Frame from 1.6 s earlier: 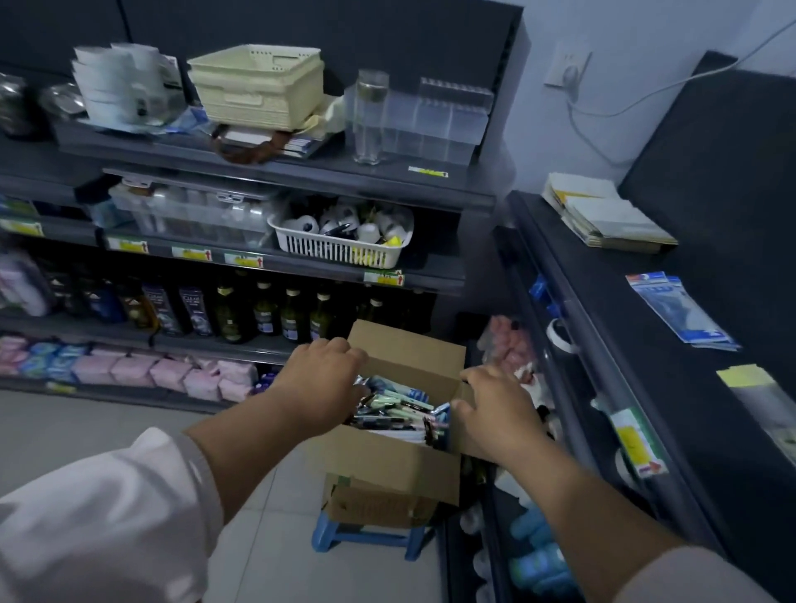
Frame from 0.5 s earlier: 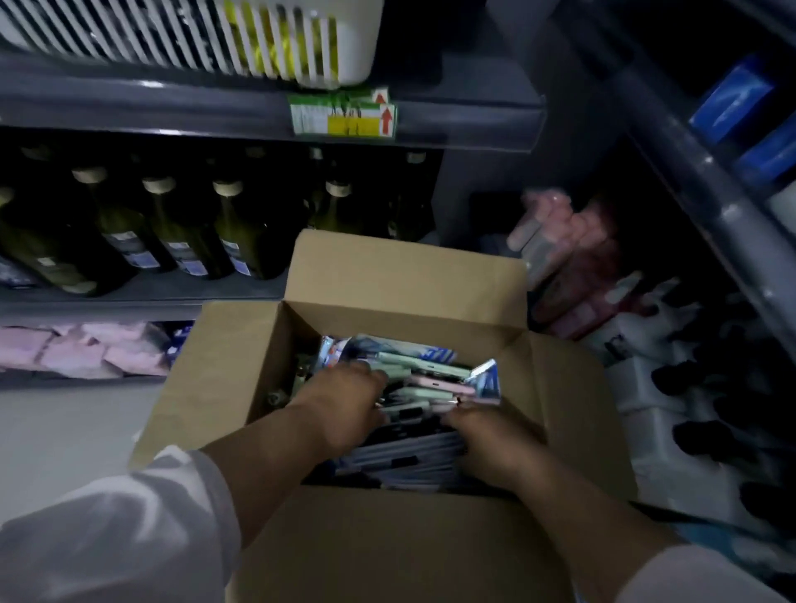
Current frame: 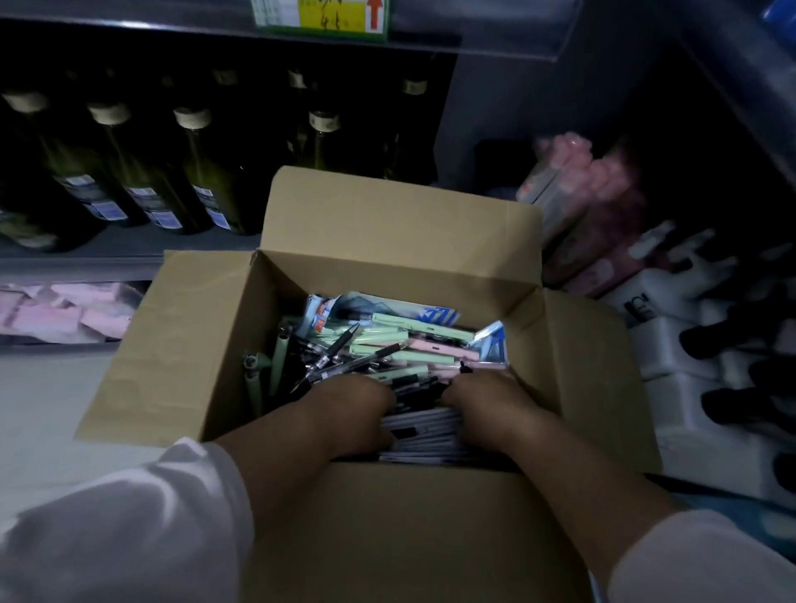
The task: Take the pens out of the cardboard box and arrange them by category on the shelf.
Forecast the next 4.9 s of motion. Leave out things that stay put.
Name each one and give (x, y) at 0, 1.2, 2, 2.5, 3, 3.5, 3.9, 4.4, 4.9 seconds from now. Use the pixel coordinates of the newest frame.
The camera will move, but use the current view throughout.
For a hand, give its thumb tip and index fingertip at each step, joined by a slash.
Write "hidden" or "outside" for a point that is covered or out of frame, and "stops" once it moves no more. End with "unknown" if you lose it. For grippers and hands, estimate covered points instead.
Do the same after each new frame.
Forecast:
stack of blue and white ruler packs: (420, 435) (435, 355) hidden hidden hidden hidden outside outside outside
left hand: (398, 433)/(390, 408) (422, 354)/(413, 328) unknown
right hand: (461, 420)/(442, 408) (472, 315)/(459, 300) unknown

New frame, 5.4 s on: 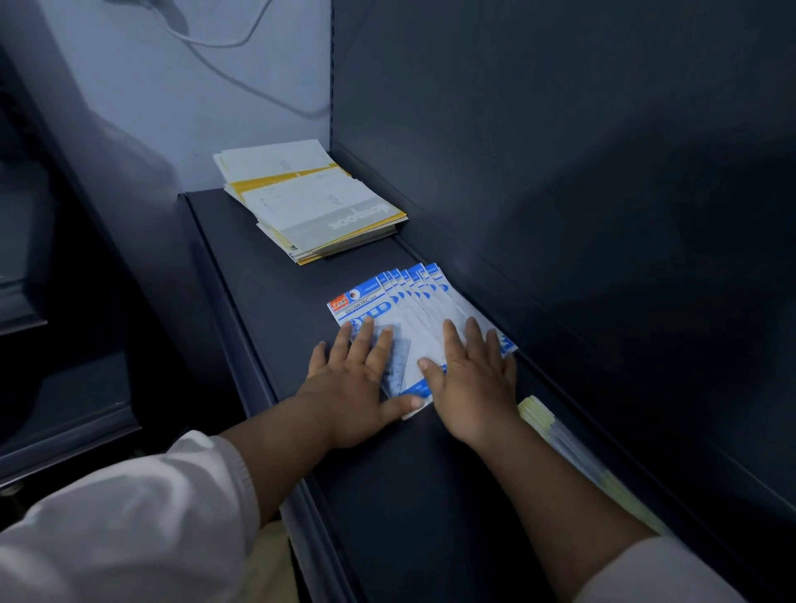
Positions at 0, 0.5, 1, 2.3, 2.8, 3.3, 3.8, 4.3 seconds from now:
left hand: (420, 397)/(389, 323) (234, 424)/(238, 383) outside outside outside outside outside outside
right hand: (423, 356)/(450, 315) (273, 419)/(296, 376) outside outside/(158, 598) outside outside outside unknown

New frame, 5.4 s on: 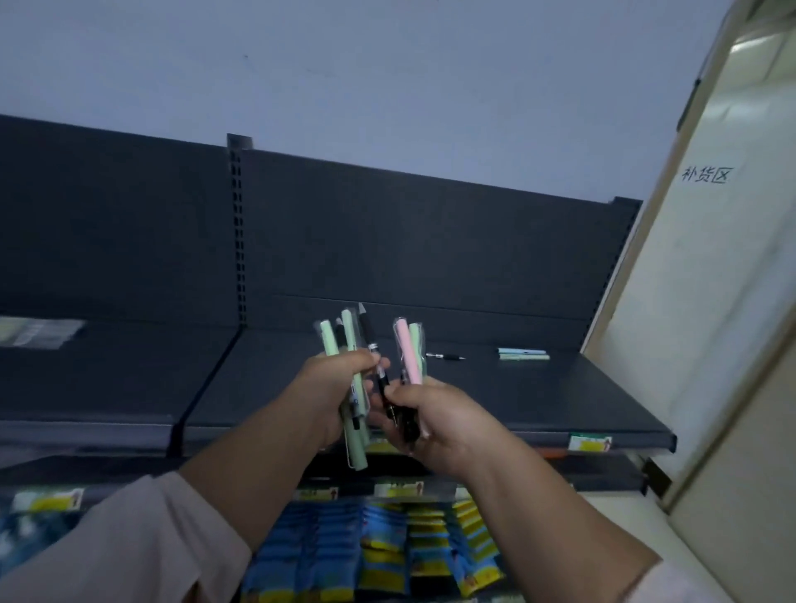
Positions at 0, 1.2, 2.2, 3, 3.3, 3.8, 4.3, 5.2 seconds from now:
bunch of pastel green pens: (348, 385) (397, 339) (432, 354) (431, 348) (446, 346) (444, 348) (447, 348) (458, 349)
pink and green pens: (409, 361) (477, 355) (459, 350) (494, 379) (511, 386) (512, 384) (510, 386) (505, 396)
black pen: (377, 361) (446, 349) hidden (467, 349) stops
black pen: (408, 423) (482, 349) (475, 313) (499, 316) stops
left hand: (380, 357)/(387, 365) (418, 321)/(415, 326) (456, 342)/(454, 344) (453, 341)/(448, 337) (467, 329)/(462, 335) (466, 324)/(462, 334) (471, 326)/(466, 336) (484, 330)/(481, 339)
right hand: (380, 394)/(378, 383) (467, 354)/(474, 349) (455, 339)/(461, 331) (517, 362)/(517, 361) (536, 366)/(530, 364) (538, 361)/(530, 347) (533, 364)/(526, 360) (507, 336)/(504, 336)

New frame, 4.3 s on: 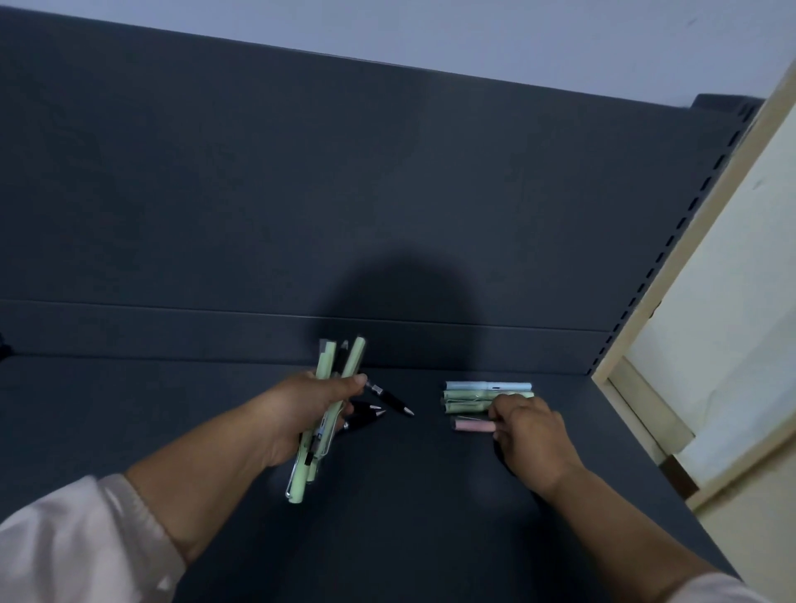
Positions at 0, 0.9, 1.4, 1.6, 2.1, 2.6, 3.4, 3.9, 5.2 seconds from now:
bunch of pastel green pens: (321, 416) (332, 429) (311, 458) (331, 457) (424, 412) (476, 419) (539, 424) (532, 438) (426, 416)
clear gel pen with black grip: hidden (328, 440) (310, 465) (325, 465) (426, 416) (474, 429) (541, 416) (563, 391) (31, 450)
left hand: (369, 376)/(364, 390) (387, 390)/(386, 404) (391, 429)/(386, 438) (404, 429)/(397, 436) (394, 414)/(396, 400) (433, 393)/(440, 395) (500, 402)/(485, 418) (476, 447)/(471, 432) (12, 475)/outside
right hand: (499, 424)/(489, 413) (448, 386)/(446, 381) (355, 377)/(354, 382) (363, 391)/(365, 392) (462, 383)/(461, 390) (508, 407)/(504, 404) (558, 392)/(555, 411) (591, 379)/(601, 396) (139, 436)/(129, 439)

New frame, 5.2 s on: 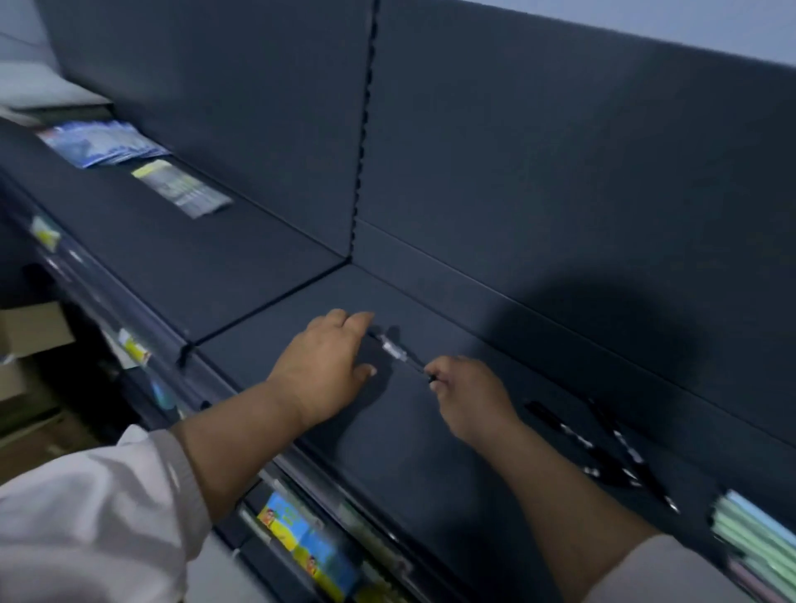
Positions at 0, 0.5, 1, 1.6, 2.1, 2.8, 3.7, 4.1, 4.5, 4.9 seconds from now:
clear gel pen with black grip: (400, 353) (384, 311) (398, 319) stops
left hand: (376, 360)/(371, 303) (251, 314)/(259, 271) (60, 277)/(53, 238) outside outside outside outside outside outside outside
right hand: (435, 375)/(425, 372) (404, 328)/(407, 319) (134, 247)/(150, 214) outside outside outside outside outside outside outside

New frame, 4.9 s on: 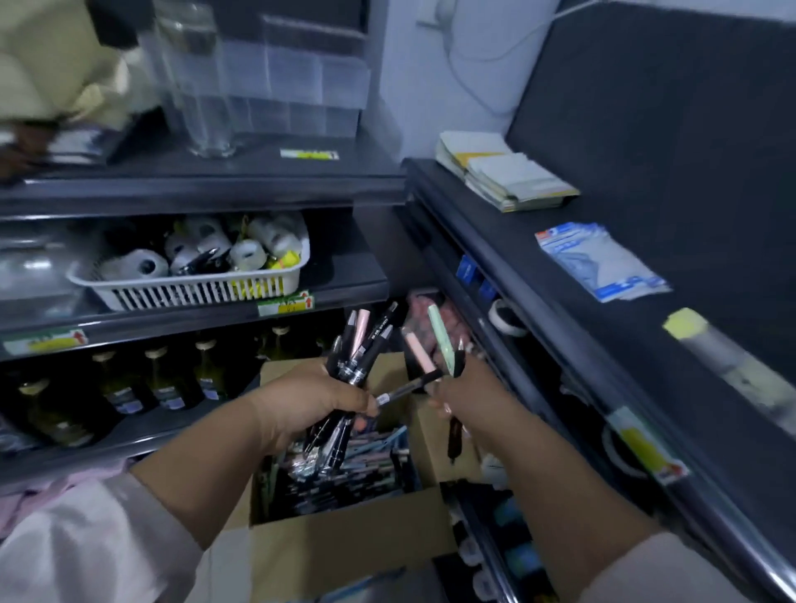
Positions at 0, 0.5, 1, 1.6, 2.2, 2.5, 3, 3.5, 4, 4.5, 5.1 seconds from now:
bunch of black pens with one pink pen: (348, 379) (519, 427) hidden hidden hidden hidden hidden hidden hidden hidden hidden
bunch of pink, green and black pens: (443, 361) (705, 439) hidden hidden hidden hidden hidden hidden hidden hidden hidden
clear gel pen with black grip: (405, 389) hidden hidden hidden outside outside outside outside stops
left hand: (381, 415)/(374, 408) (554, 495)/(548, 464) unknown
right hand: (429, 388)/(427, 374) (638, 414)/(664, 437) unknown

